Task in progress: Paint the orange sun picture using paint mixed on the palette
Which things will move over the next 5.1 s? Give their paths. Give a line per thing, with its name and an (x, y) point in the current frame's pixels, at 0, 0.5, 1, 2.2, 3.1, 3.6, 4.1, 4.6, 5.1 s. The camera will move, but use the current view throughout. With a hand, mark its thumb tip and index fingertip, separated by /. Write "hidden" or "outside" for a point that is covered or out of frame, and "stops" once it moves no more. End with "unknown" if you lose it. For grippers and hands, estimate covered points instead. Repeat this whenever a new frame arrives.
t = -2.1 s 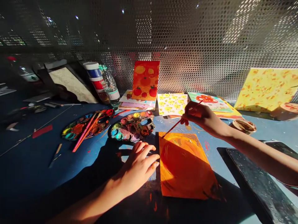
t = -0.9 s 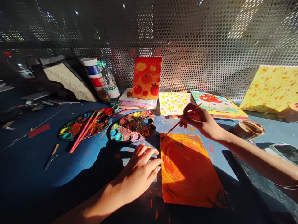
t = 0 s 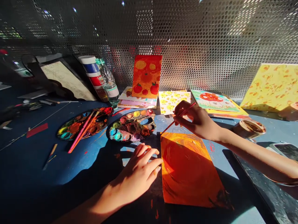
thin red paintbrush: (177, 119) (179, 119) (185, 121) (185, 114) (178, 119) (217, 119) (212, 123) (175, 125) (164, 129)
right hand: (171, 119)/(177, 118) (176, 116)/(181, 115) (187, 121)/(191, 121) (186, 109)/(189, 114) (176, 115)/(182, 118) (213, 116)/(222, 120) (207, 122)/(205, 131) (169, 123)/(169, 127) (159, 130)/(160, 135)

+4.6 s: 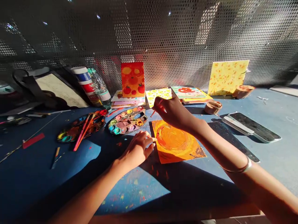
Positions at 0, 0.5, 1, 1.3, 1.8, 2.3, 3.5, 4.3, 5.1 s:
thin red paintbrush: (158, 107) (151, 110) (132, 116) (144, 107) (164, 105) (164, 105) (149, 112) (140, 113) (164, 109)
right hand: (153, 106)/(155, 110) (147, 110)/(149, 115) (128, 118)/(130, 121) (142, 105)/(146, 110) (162, 97)/(168, 104) (162, 98)/(168, 104) (148, 110)/(151, 113) (141, 112)/(142, 117) (161, 100)/(166, 107)

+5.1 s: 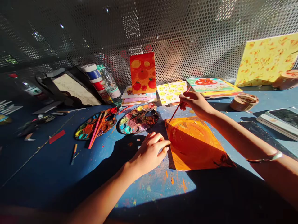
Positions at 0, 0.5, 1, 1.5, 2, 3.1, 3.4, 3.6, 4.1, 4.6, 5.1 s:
thin red paintbrush: (179, 106) (183, 102) (190, 96) (183, 102) (178, 107) (181, 101) (182, 101) (181, 102) (188, 97) (242, 102) (218, 162)
right hand: (176, 95)/(182, 103) (183, 92)/(186, 99) (185, 84)/(193, 95) (180, 93)/(187, 101) (172, 102)/(180, 110) (177, 96)/(184, 103) (179, 93)/(186, 101) (178, 92)/(186, 101) (183, 90)/(190, 98) (226, 103)/(227, 114) (214, 164)/(210, 170)

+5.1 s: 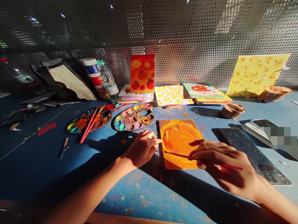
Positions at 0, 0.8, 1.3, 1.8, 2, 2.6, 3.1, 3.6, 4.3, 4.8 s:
thin red paintbrush: (203, 160) (213, 161) (228, 149) (210, 160) (218, 158) (209, 156) (213, 155) (222, 150) (234, 162) (166, 112)
right hand: (199, 162)/(195, 167) (212, 165)/(209, 170) (219, 148)/(220, 158) (208, 162)/(206, 168) (210, 161)/(208, 169) (206, 158)/(208, 168) (212, 155)/(214, 166) (217, 148)/(220, 161) (228, 163)/(224, 173) (168, 112)/(165, 121)

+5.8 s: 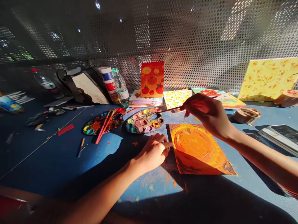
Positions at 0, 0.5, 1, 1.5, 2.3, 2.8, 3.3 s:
thin red paintbrush: (185, 106) (221, 154) (235, 166) (246, 164) (254, 156) (289, 152) outside
left hand: (166, 149)/(174, 147) (165, 148)/(174, 147) (166, 146)/(175, 146) (166, 145)/(174, 146) (166, 146)/(173, 146) (164, 145)/(173, 145) (164, 137)/(171, 134)
right hand: (183, 109)/(184, 113) (215, 158)/(211, 158) (225, 168)/(224, 174) (237, 166)/(238, 175) (242, 161)/(242, 169) (276, 152)/(256, 158) outside

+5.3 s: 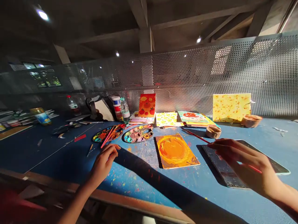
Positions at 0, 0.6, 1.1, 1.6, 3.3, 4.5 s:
thin red paintbrush: (223, 151) (141, 132) (140, 132) (140, 132) (140, 132) (151, 132)
orange sun painting: (174, 151) (174, 151) (174, 151) (174, 151) (175, 143) (172, 148)
left hand: (118, 151)/(117, 157) (127, 148)/(127, 149) (113, 143)/(131, 133) (124, 143)/(129, 130) (158, 157)/(161, 153) (147, 144)/(148, 147)
right hand: (219, 155)/(209, 152) (141, 142)/(137, 142) (150, 158)/(141, 143) (155, 192)/(135, 159) (193, 169)/(186, 162) (159, 144)/(152, 140)

